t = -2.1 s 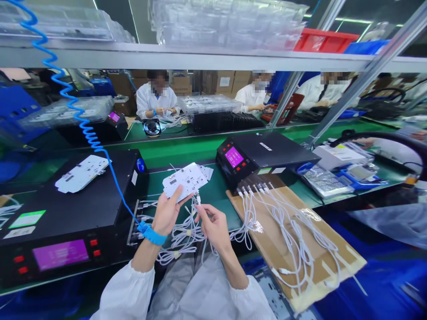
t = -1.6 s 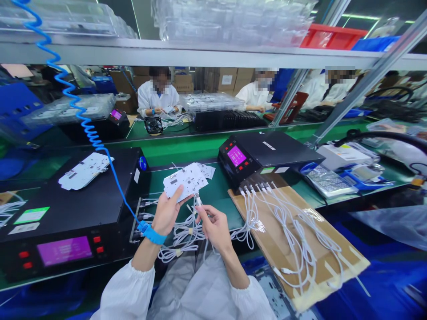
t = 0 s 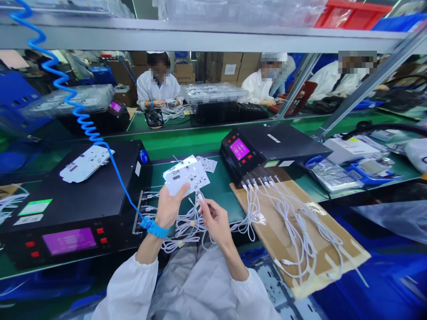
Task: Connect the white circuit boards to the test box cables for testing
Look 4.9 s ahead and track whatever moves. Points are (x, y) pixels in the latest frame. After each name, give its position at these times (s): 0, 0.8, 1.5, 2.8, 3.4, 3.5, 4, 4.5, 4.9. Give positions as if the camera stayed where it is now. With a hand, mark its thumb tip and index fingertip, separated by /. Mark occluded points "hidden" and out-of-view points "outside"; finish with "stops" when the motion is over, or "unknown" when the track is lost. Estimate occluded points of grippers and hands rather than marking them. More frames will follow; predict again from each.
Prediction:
white circuit board: (186, 178) (190, 176) (205, 190) (205, 189) (219, 187) (219, 189) (219, 191) (227, 191) (227, 191)
white test cable: (204, 233) (209, 228) (209, 236) (212, 237) (218, 220) stops
left hand: (191, 182)/(186, 173) (193, 183)/(185, 171) (210, 195)/(206, 186) (212, 194)/(209, 185) (193, 180)/(197, 180) (187, 182)/(192, 179) (187, 190)/(196, 188) stops
right hand: (202, 202)/(196, 205) (248, 193)/(247, 187) (221, 188)/(218, 184) (215, 186)/(214, 187) (236, 190)/(230, 188) (233, 190)/(229, 189) (229, 193)/(228, 193) (209, 228)/(210, 232) (216, 228)/(216, 233)

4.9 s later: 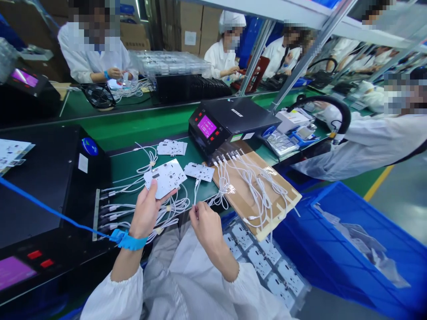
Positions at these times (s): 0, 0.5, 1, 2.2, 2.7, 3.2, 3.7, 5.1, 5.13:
white circuit board: (165, 178) (176, 181) (217, 184) (218, 191) (220, 191) (219, 192) (219, 192) (227, 202) (227, 202)
white test cable: (254, 191) (254, 191) (263, 194) (256, 186) (257, 187) (256, 188) (256, 189) hidden hidden
left hand: (157, 176)/(165, 172) (173, 179)/(178, 176) (223, 187)/(214, 179) (227, 191)/(212, 180) (228, 192)/(212, 180) (227, 194)/(212, 180) (227, 194)/(213, 180) (239, 203)/(230, 186) (239, 203)/(230, 186)
right hand: (193, 208)/(194, 212) (208, 221)/(207, 223) (265, 218)/(257, 213) (251, 201)/(246, 198) (253, 201)/(249, 199) (251, 203)/(247, 198) (250, 203)/(246, 199) (241, 187)/(237, 188) (241, 187)/(237, 188)

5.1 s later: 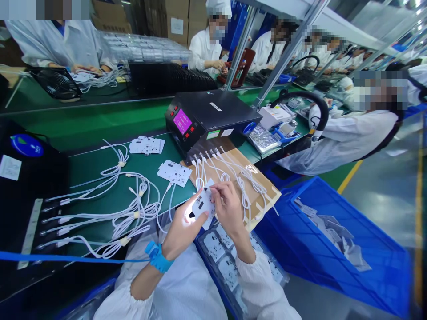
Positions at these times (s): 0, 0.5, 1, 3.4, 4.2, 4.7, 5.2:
white circuit board: (202, 205) (203, 205) (204, 206) (212, 208) stops
white circuit board: (146, 146) (146, 146) (146, 146) (151, 143) (189, 206) (185, 208) (183, 207)
white test cable: (244, 192) (244, 192) (244, 192) (253, 189) (251, 207) (240, 205) (236, 202)
small white stick: hidden hidden hidden (264, 227) (238, 220) (231, 222) (230, 220)
left hand: (210, 209)/(204, 189) (212, 211)/(207, 189) (212, 213)/(209, 189) (163, 130)/(155, 132) (196, 186)/(192, 181) (195, 189)/(191, 183) (195, 190)/(190, 182)
right hand: (214, 190)/(210, 191) (214, 190)/(211, 192) (215, 190)/(210, 192) (261, 227)/(258, 218) (229, 212)/(228, 205) (222, 213)/(219, 206) (221, 213)/(219, 206)

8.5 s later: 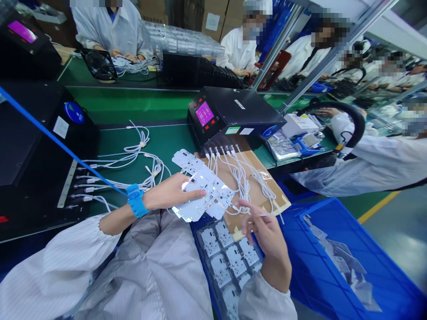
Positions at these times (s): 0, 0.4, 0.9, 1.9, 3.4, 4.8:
white circuit board: (199, 194) (203, 196) (205, 202) (208, 200) (207, 180) hidden
white circuit board: hidden hidden hidden hidden (233, 217) (237, 192)
white test cable: (267, 190) (267, 190) (267, 190) (267, 190) (267, 190) (276, 185)
left hand: (209, 193)/(197, 200) (212, 196)/(202, 202) (214, 200)/(211, 203) (213, 201)/(209, 200) (216, 183)/(212, 180) (240, 188)/(233, 167)
right hand: (249, 206)/(237, 202) (247, 185)/(247, 189) (220, 191)/(217, 189) (219, 191)/(215, 190) (250, 231)/(247, 222) (257, 199)/(253, 197)

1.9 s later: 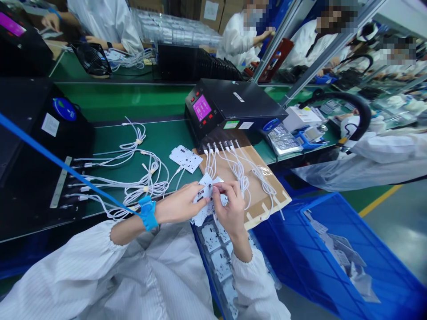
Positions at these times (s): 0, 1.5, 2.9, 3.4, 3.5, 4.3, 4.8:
white circuit board: (206, 197) (206, 176) hidden hidden hidden (235, 211) (235, 211)
white circuit board: hidden (232, 213) (235, 189) (233, 188) (232, 190) (239, 190) (250, 191)
white test cable: (267, 187) (267, 187) (277, 180) (277, 179) (278, 178) (293, 171) (293, 171)
left hand: (211, 199)/(207, 198) (214, 180)/(210, 177) (238, 184)/(232, 163) (235, 184)/(227, 162) (234, 186)/(225, 164) (243, 186)/(235, 169) (259, 185)/(249, 180)
right hand: (217, 188)/(213, 187) (249, 228)/(246, 219) (256, 196)/(252, 193) (254, 196)/(249, 194) (253, 197)/(248, 195) (282, 210)/(286, 217) (302, 178)/(285, 173)

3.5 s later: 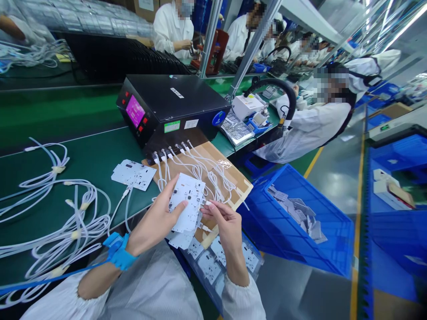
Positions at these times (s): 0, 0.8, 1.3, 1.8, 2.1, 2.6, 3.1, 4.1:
white circuit board: (187, 202) (194, 201) (204, 199) (203, 207) (203, 208) (203, 208) (203, 207) (233, 176)
white test cable: (222, 184) (228, 177) (228, 177) (228, 177) (228, 177) (228, 177) (228, 177) (206, 163)
left hand: (187, 199)/(177, 173) (196, 196)/(188, 176) (208, 194)/(203, 185) (211, 195)/(209, 186) (215, 195)/(208, 188) (213, 197)/(210, 191) unknown
right hand: (210, 203)/(207, 201) (244, 203)/(250, 206) (250, 172)/(236, 168) (208, 186)/(207, 182) (210, 185)/(209, 182) (208, 186)/(208, 185) (207, 187)/(207, 186) (247, 196)/(239, 190)

